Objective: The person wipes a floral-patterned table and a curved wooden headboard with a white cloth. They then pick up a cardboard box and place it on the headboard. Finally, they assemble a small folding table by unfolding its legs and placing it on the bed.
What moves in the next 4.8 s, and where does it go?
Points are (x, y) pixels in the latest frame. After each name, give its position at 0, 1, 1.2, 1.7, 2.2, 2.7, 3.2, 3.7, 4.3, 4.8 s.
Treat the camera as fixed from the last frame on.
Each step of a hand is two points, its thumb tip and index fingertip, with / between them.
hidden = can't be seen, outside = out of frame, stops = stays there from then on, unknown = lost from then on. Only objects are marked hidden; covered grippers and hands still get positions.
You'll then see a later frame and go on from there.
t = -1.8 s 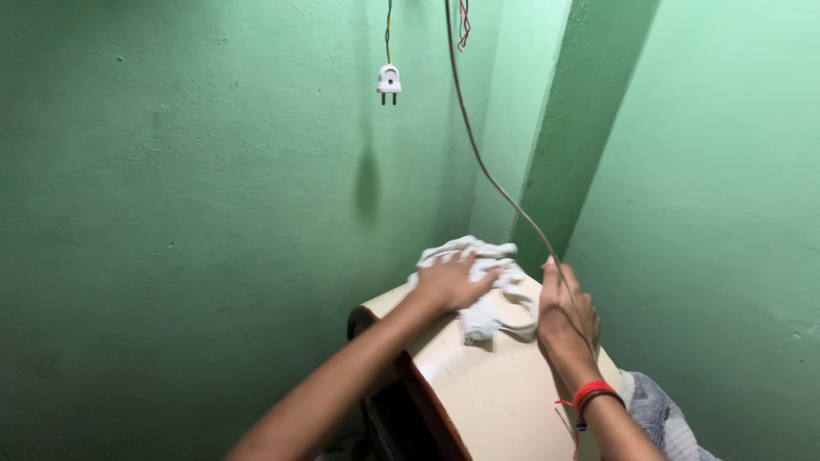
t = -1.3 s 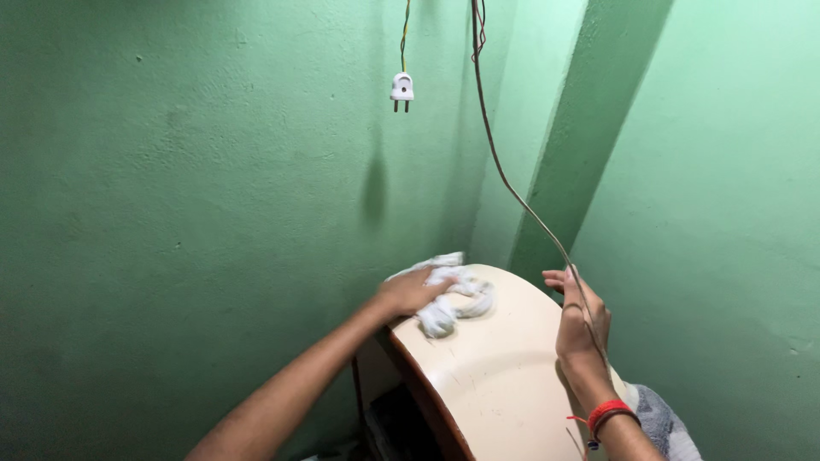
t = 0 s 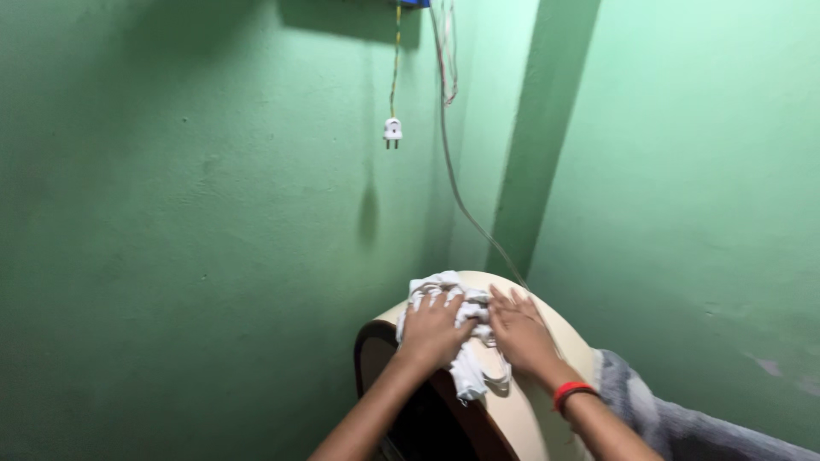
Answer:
white cloth: (459, 333) outside hidden hidden hidden hidden hidden hidden hidden hidden
left hand: (474, 323)/(459, 294) outside unknown
right hand: (489, 314)/(489, 290) outside unknown

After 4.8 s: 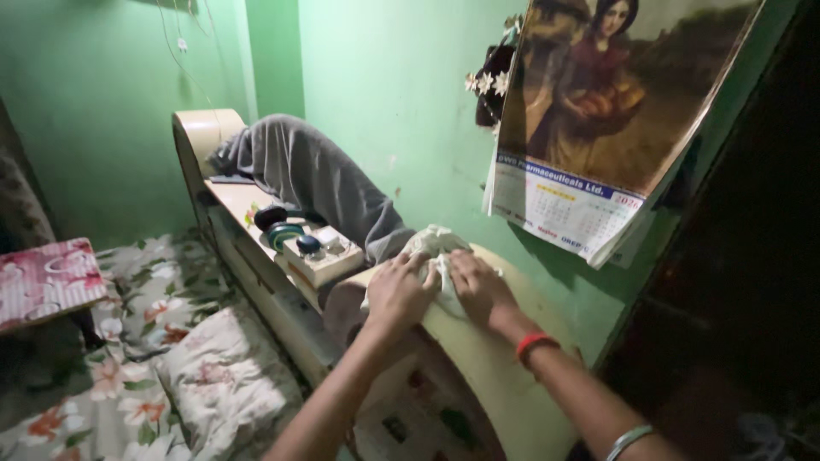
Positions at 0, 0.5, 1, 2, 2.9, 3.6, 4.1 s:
white cloth: (436, 262) (396, 255) (402, 255) (445, 282) (372, 277) (422, 277) (429, 292)
left hand: (436, 265)/(427, 255) (394, 257)/(385, 253) (390, 282)/(397, 259) (456, 262)/(439, 244) (366, 259)/(353, 265) (428, 258)/(412, 252) (439, 286)/(422, 266)
right hand: (453, 278)/(451, 257) (397, 256)/(404, 251) (403, 274)/(412, 267) (460, 272)/(456, 255) (377, 260)/(368, 254) (435, 258)/(426, 245) (444, 284)/(436, 257)

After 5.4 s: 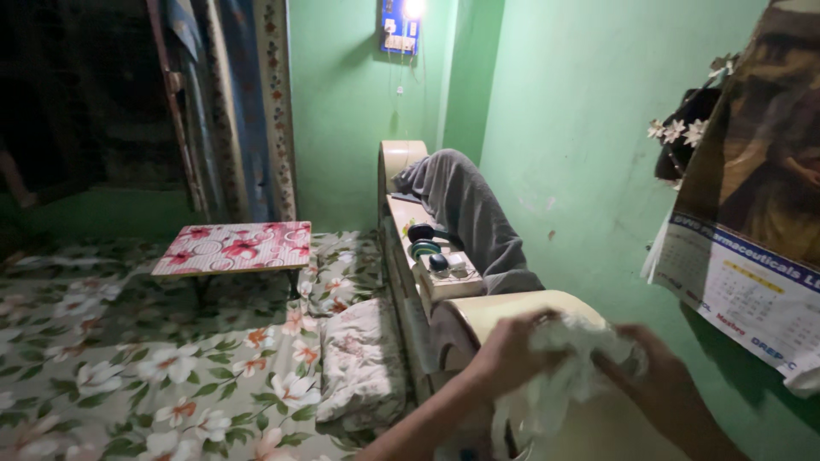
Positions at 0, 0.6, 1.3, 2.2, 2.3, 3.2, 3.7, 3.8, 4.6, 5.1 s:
white cloth: (564, 365) (419, 305) (443, 400) hidden hidden hidden hidden hidden hidden hidden
left hand: (567, 359)/(563, 318) (397, 298)/(403, 290) (395, 366)/(414, 397) (356, 249)/(359, 238) (372, 227)/(375, 209) outside unknown
right hand: (603, 364)/(615, 335) (403, 314)/(419, 276) (446, 423)/(455, 382) (368, 255)/(379, 221) (386, 238)/(396, 195) unknown

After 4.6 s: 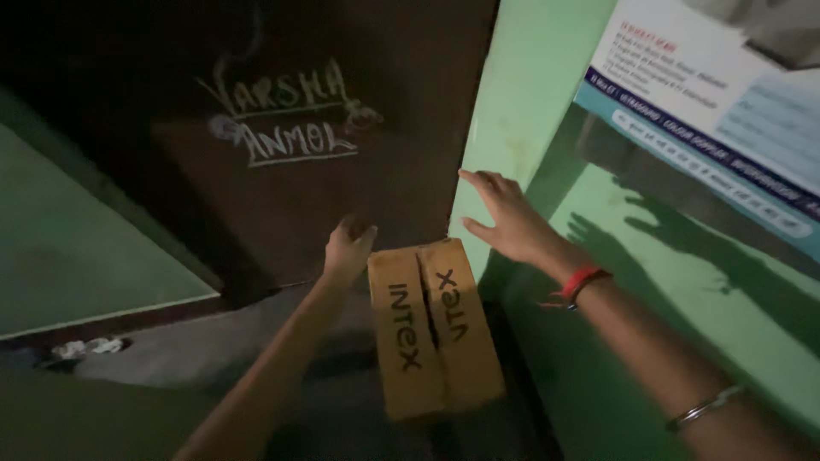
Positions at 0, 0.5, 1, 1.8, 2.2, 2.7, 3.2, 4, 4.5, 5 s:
Intex cardboard box: (433, 329) (429, 336) (402, 326) (137, 147) outside outside outside outside outside outside
left hand: (374, 227)/(362, 219) (394, 310)/(369, 304) (367, 283)/(362, 298) (114, 95)/(111, 160) outside outside outside outside outside outside
right hand: (463, 222)/(464, 171) (452, 293)/(482, 258) (434, 278)/(442, 285) (249, 18)/(288, 88) outside/(36, 17) outside outside outside outside outside

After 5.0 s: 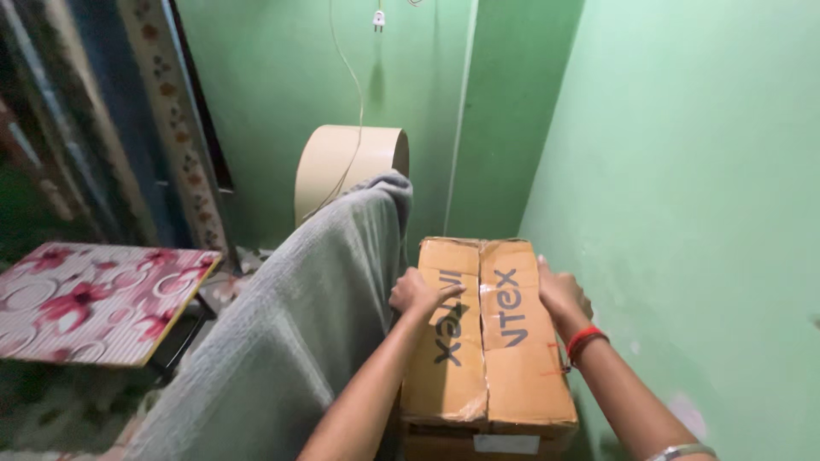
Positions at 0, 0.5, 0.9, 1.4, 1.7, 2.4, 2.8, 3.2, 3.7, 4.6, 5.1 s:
Intex cardboard box: (484, 336) (475, 247) (464, 209) (463, 201) (454, 197) (439, 289) (483, 348) (516, 367) stops
left hand: (463, 288)/(419, 280) (455, 228)/(429, 224) (438, 199)/(421, 197) (439, 217)/(429, 214) (431, 208)/(421, 216) (430, 291)/(423, 281) (475, 347)/(465, 332) (507, 366)/(496, 346) (546, 284)/(540, 255) (408, 252)/(403, 201) (343, 321)/(321, 255)
right hand: (538, 257)/(548, 284) (517, 211)/(523, 237) (499, 188)/(512, 208) (459, 178)/(472, 175) (444, 186)/(456, 183) (438, 292)/(449, 276) (485, 352)/(493, 339) (514, 373)/(519, 358) (553, 274)/(562, 252) (449, 226)/(447, 174) (409, 288)/(408, 215)

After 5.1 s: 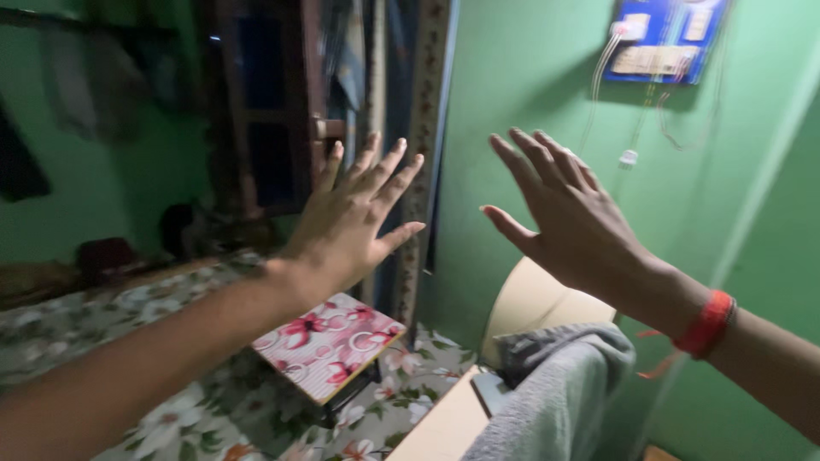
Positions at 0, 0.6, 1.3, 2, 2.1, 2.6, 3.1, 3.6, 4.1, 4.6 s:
left hand: (419, 232)/(417, 155) (294, 265)/(296, 192) outside unknown
right hand: (487, 215)/(502, 134) (453, 227)/(452, 128) (26, 309)/outside unknown

